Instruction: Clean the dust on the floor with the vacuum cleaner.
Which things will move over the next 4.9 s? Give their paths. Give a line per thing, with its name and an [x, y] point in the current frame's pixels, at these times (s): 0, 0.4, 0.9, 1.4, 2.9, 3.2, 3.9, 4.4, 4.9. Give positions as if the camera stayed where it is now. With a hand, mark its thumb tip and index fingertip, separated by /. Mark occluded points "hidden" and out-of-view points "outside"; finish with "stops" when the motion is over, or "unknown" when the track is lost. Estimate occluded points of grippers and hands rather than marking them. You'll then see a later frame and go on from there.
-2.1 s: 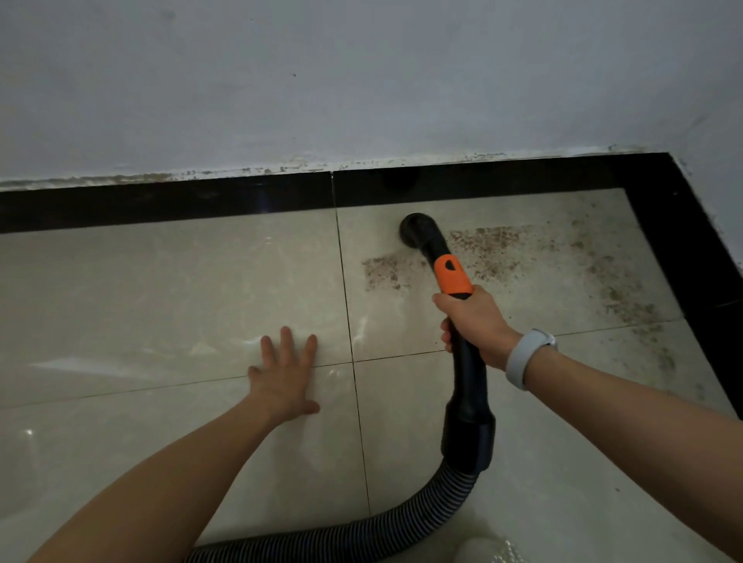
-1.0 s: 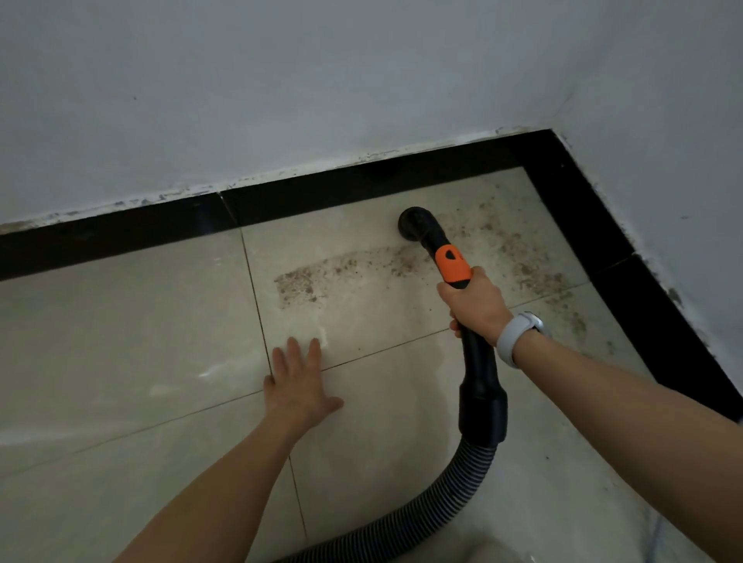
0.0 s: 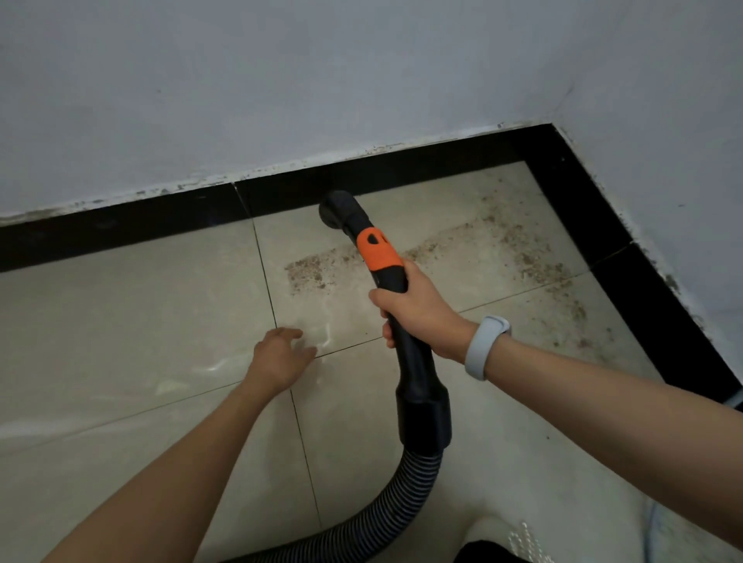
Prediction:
black and orange vacuum wand with hose: [384, 261] [325, 323] [338, 335] [395, 276] [380, 257] [357, 258] [346, 361] [364, 394] [376, 368]
left hand: [312, 343]/[298, 333] [297, 285]/[302, 292] [325, 295]/[309, 301] [358, 280]/[320, 267] [305, 376]/[273, 330] [296, 376]/[274, 329] [327, 306]/[294, 304] [343, 341]/[293, 329] [354, 320]/[307, 305]
right hand: [370, 294]/[376, 273] [315, 349]/[326, 331] [343, 396]/[352, 382] [400, 332]/[407, 325] [370, 311]/[379, 302] [359, 313]/[366, 303] [364, 420]/[375, 402] [353, 415]/[365, 405] [361, 382]/[384, 375]

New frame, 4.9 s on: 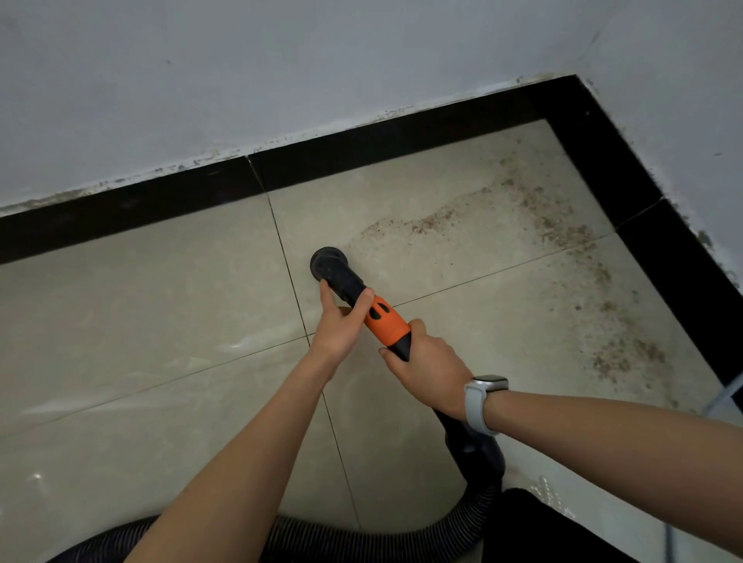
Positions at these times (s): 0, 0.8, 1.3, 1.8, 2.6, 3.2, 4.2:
black and orange vacuum wand with hose: [395, 333] [406, 312] [398, 357] [456, 368] [444, 379] [563, 354] [495, 292]
left hand: [371, 287]/[324, 275] [340, 354]/[325, 313] [311, 352]/[288, 329] [324, 351]/[300, 319] [315, 382]/[281, 354] [419, 366]/[386, 316] [409, 355]/[379, 309]
right hand: [380, 346]/[403, 339] [396, 327]/[414, 321] [390, 376]/[408, 365] [443, 387]/[461, 380] [444, 399]/[459, 387] [551, 374]/[565, 367] [491, 309]/[505, 299]

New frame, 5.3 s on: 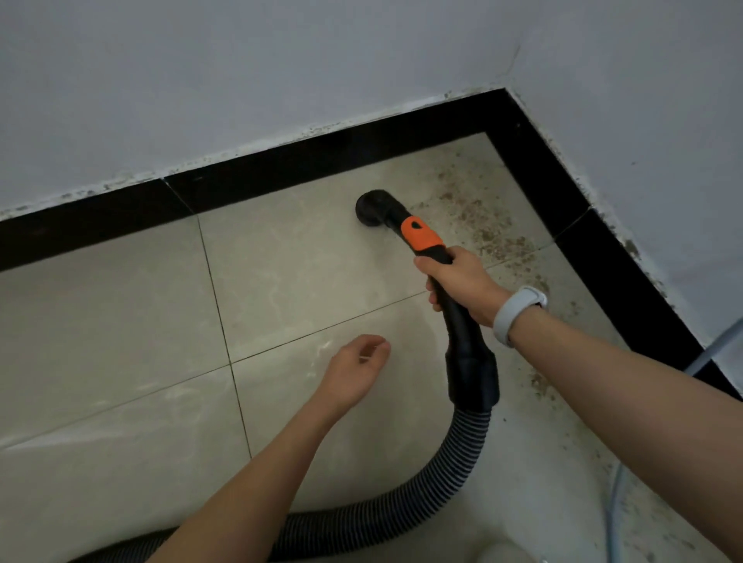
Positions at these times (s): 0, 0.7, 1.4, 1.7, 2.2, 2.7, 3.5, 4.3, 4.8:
black and orange vacuum wand with hose: [427, 245] [442, 196] [490, 165] [493, 187] [504, 211] [475, 221] [480, 172] [447, 233] [507, 212]
left hand: [387, 342]/[389, 341] [401, 315]/[386, 299] [422, 247]/[394, 254] [421, 270]/[393, 280] [425, 306]/[396, 313] [411, 337]/[382, 344] [403, 242]/[371, 244] [407, 323]/[388, 311] [472, 290]/[448, 287]
right hand: [416, 257]/[426, 262] [416, 211]/[420, 225] [474, 164]/[471, 184] [480, 184]/[478, 199] [490, 211]/[488, 226] [460, 222]/[456, 238] [470, 168]/[457, 190] [439, 217]/[435, 238] [510, 196]/[502, 212]

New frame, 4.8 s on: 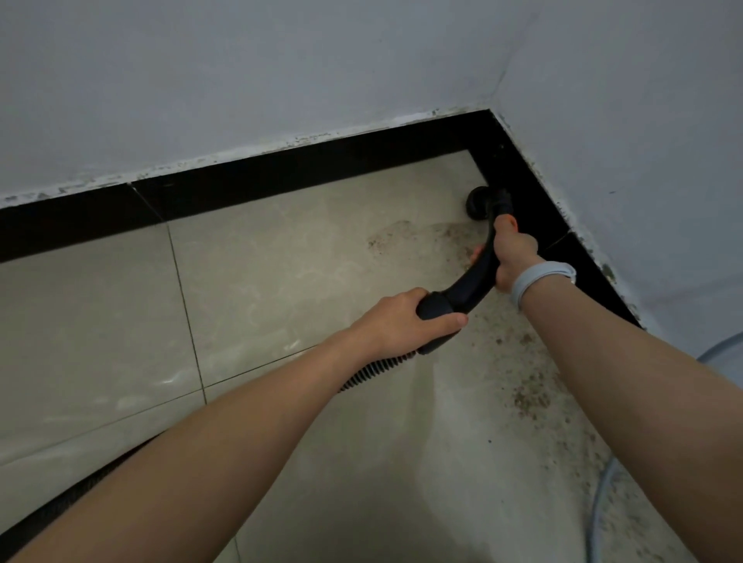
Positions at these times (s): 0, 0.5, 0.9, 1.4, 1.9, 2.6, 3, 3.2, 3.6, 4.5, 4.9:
black and orange vacuum wand with hose: [497, 236] [516, 260] [499, 247] [484, 270] [444, 275] [397, 299] [371, 343] [363, 358] [378, 419] [401, 304] [422, 374]
left hand: [465, 315]/[438, 309] [473, 334]/[450, 322] [461, 322]/[435, 312] [434, 352]/[413, 335] [406, 385]/[382, 370] [362, 412]/[353, 398] [341, 429]/[321, 449] [336, 437]/[315, 458] [337, 495]/[307, 512] [380, 344]/[355, 367] [380, 411]/[352, 423]
right hand: [498, 218]/[489, 233] [515, 244]/[506, 261] [495, 226]/[486, 241] [479, 253]/[466, 271] [437, 262]/[430, 281] [387, 285]/[382, 299] [355, 327]/[355, 343] [356, 316]/[357, 335] [378, 373]/[376, 389] [402, 273]/[397, 290] [424, 335]/[425, 351]

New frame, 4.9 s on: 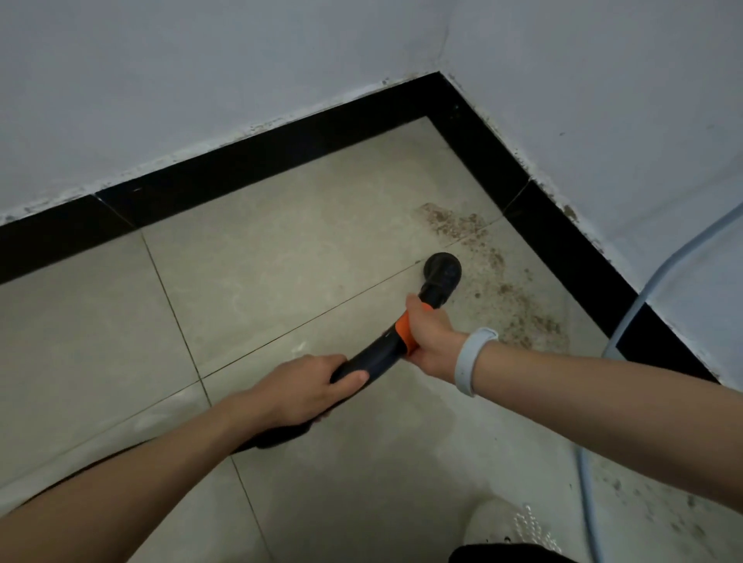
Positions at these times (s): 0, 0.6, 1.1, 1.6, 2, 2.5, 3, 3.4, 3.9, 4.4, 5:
black and orange vacuum wand with hose: [404, 333] [392, 257] [425, 236] [441, 220] [443, 229] [443, 240] [397, 272] [357, 271] [427, 240] [380, 307] [304, 353]
left hand: [366, 371]/[342, 387] [370, 289]/[353, 315] [401, 256]/[386, 284] [417, 240]/[403, 268] [413, 260]/[387, 276] [404, 272]/[381, 284] [351, 302]/[329, 305] [312, 307]/[295, 309] [394, 280]/[365, 286] [341, 355]/[312, 354] [262, 424]/[230, 422]
right hand: [403, 298]/[407, 314] [391, 227]/[391, 242] [424, 202]/[424, 223] [444, 193]/[444, 209] [448, 204]/[444, 216] [447, 219]/[442, 229] [405, 246]/[400, 255] [362, 246]/[363, 254] [429, 216]/[422, 228] [388, 283]/[379, 289] [306, 322]/[307, 330]

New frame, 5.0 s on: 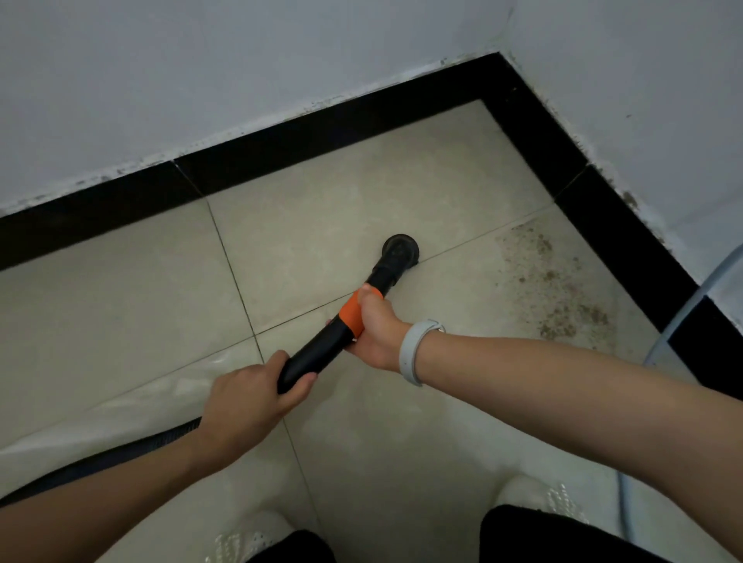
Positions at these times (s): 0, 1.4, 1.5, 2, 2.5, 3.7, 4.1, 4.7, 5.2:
black and orange vacuum wand with hose: [352, 317] [406, 298] [437, 298] [489, 246] [526, 230] [585, 322] [530, 245] [500, 249] [532, 279]
left hand: [314, 374]/[283, 372] [366, 347]/[336, 340] [404, 350]/[372, 333] [455, 274]/[425, 277] [487, 240]/[457, 231] [515, 331]/[489, 309] [462, 274]/[432, 266] [431, 282]/[407, 289] [462, 305]/[433, 316]
right hand: [354, 289]/[353, 299] [407, 276]/[404, 286] [442, 276]/[436, 284] [498, 227]/[487, 240] [537, 214]/[513, 228] [582, 309]/[566, 318] [515, 227]/[507, 242] [488, 231]/[477, 245] [515, 258]/[507, 271]

